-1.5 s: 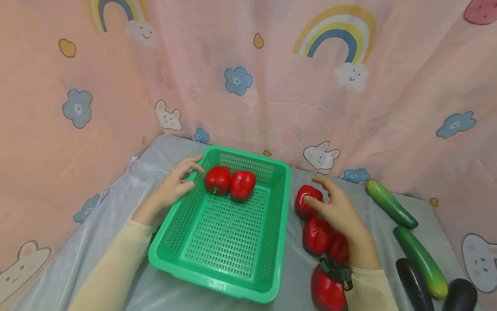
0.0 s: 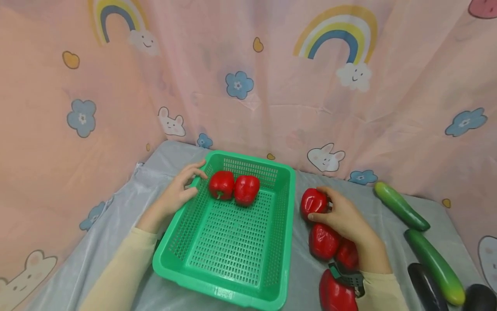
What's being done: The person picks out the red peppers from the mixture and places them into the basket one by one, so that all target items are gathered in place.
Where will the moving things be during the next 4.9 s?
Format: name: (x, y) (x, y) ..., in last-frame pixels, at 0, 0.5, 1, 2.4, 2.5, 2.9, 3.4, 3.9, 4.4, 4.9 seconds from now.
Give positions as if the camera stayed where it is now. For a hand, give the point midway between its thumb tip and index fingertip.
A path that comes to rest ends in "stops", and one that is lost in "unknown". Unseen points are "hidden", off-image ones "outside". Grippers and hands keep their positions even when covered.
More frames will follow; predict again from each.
red bell pepper: (315, 205) (313, 203) (315, 197) (286, 160) (284, 158) (266, 156) (246, 159) (235, 164) (225, 174) (221, 180)
right hand: (322, 201) (320, 200) (322, 192) (299, 159) (296, 158) (280, 155) (259, 157) (247, 161) (238, 170) (232, 177)

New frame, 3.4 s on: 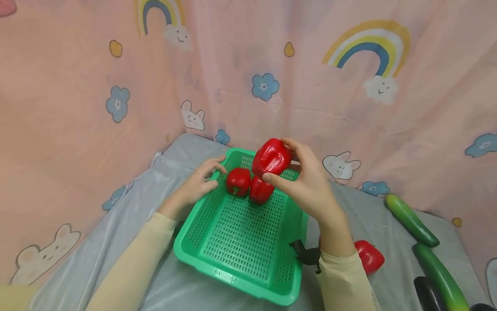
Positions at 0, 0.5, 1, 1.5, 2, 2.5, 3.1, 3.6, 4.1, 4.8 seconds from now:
red bell pepper: (272, 159) (260, 163) (248, 172) (243, 176) (235, 185) (234, 193) (232, 201) (232, 206) stops
right hand: (283, 158) (270, 161) (259, 168) (252, 175) (244, 183) (243, 192) (241, 199) (239, 204) stops

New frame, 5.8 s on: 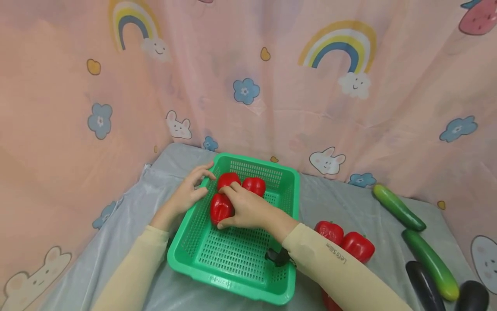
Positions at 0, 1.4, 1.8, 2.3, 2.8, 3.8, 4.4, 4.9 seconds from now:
right hand: (229, 209) (231, 205) (232, 195) (245, 171) (281, 172) (325, 195) (330, 206) (331, 215)

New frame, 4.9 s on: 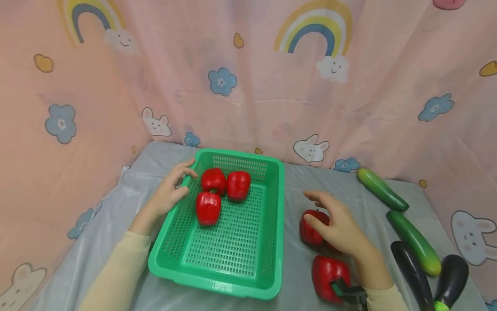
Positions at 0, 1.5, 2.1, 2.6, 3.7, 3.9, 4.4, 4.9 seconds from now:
red bell pepper: (315, 229) (315, 229) (315, 227) (315, 223) (313, 214) (310, 213) (298, 207) (285, 200)
right hand: (315, 205) (314, 222) (314, 221) (316, 215) (314, 207) (310, 206) (300, 198) (286, 190)

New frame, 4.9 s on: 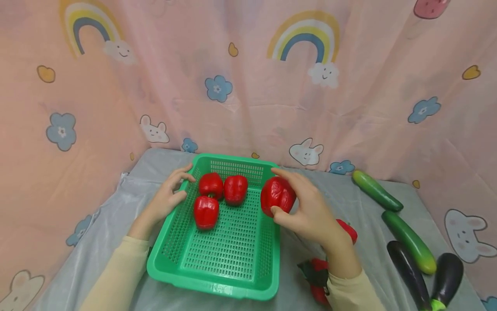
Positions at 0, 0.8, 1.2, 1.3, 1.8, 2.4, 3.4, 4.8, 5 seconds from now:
red bell pepper: (278, 198) (251, 199) (247, 199) (246, 200) (239, 203) (235, 207) (234, 219) (230, 220) (229, 219)
right hand: (281, 191) (256, 191) (251, 192) (250, 193) (244, 197) (237, 202) (236, 216) stops

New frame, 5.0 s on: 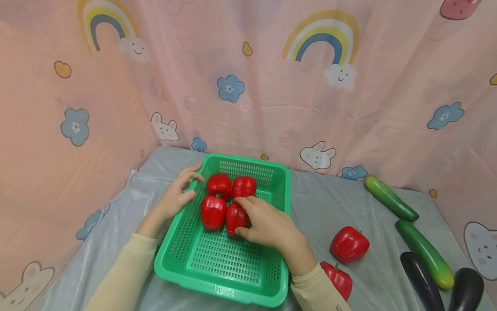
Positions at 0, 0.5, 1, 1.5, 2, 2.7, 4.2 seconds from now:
right hand: (246, 215) (246, 207) (253, 203) (264, 202) (288, 198) (317, 202) (348, 235)

